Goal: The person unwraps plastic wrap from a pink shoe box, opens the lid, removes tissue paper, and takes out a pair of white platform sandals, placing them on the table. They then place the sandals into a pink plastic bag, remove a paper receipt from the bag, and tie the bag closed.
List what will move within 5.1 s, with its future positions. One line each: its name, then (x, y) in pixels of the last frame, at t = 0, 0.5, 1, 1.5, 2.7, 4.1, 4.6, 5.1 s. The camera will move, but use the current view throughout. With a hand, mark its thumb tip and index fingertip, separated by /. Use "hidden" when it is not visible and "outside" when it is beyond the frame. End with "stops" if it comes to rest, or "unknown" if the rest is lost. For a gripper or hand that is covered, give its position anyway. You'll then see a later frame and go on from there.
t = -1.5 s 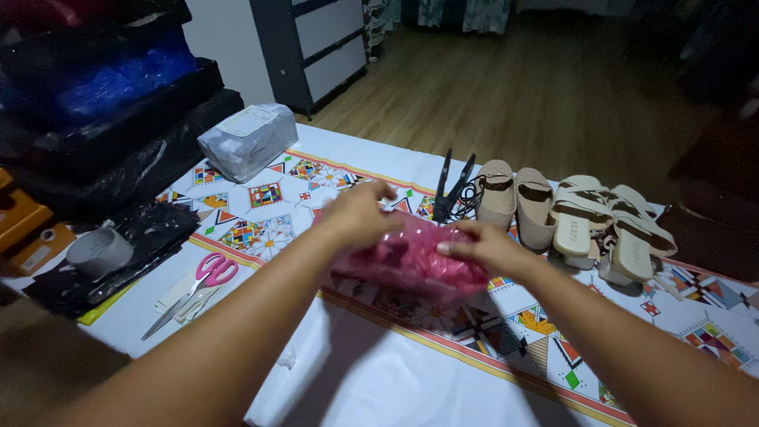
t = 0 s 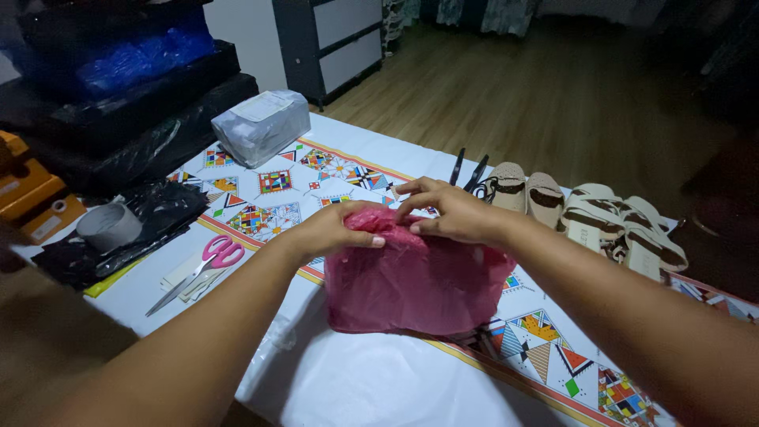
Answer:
pink plastic bag: (413, 278) (416, 283) (421, 292) (425, 294) (430, 300) (424, 303) stops
left hand: (382, 244)/(389, 214) (383, 228)/(383, 219) (384, 225)/(379, 222) (391, 233)/(386, 226) (397, 239)/(387, 234) (397, 243)/(384, 234) stops
right hand: (415, 233)/(399, 222) (402, 247)/(397, 234) (406, 246)/(407, 236) (410, 250)/(399, 228) (417, 265)/(423, 246) (410, 256)/(393, 243) (408, 256)/(400, 248) (410, 256)/(406, 246)

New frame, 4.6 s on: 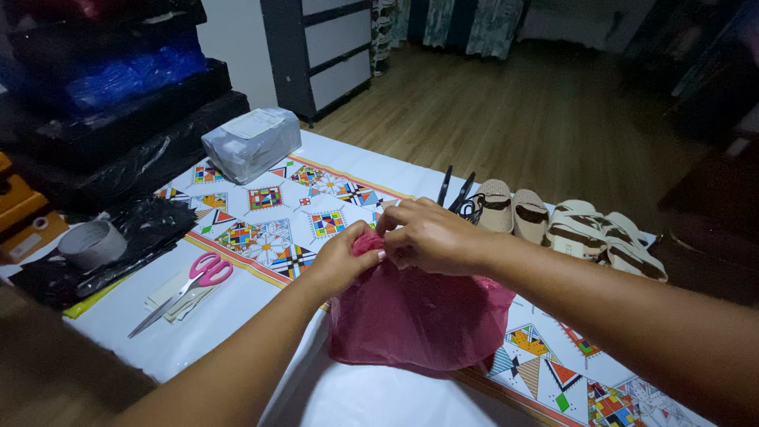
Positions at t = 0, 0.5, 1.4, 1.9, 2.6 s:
left hand: (384, 256)/(374, 247) (386, 255)/(372, 244) (386, 250)/(371, 241) (373, 263)/(378, 254) (386, 286)/(383, 236)
right hand: (399, 268)/(392, 259) (402, 268)/(398, 258) (403, 261)/(401, 250) (427, 281)/(415, 254) (450, 297)/(452, 257)

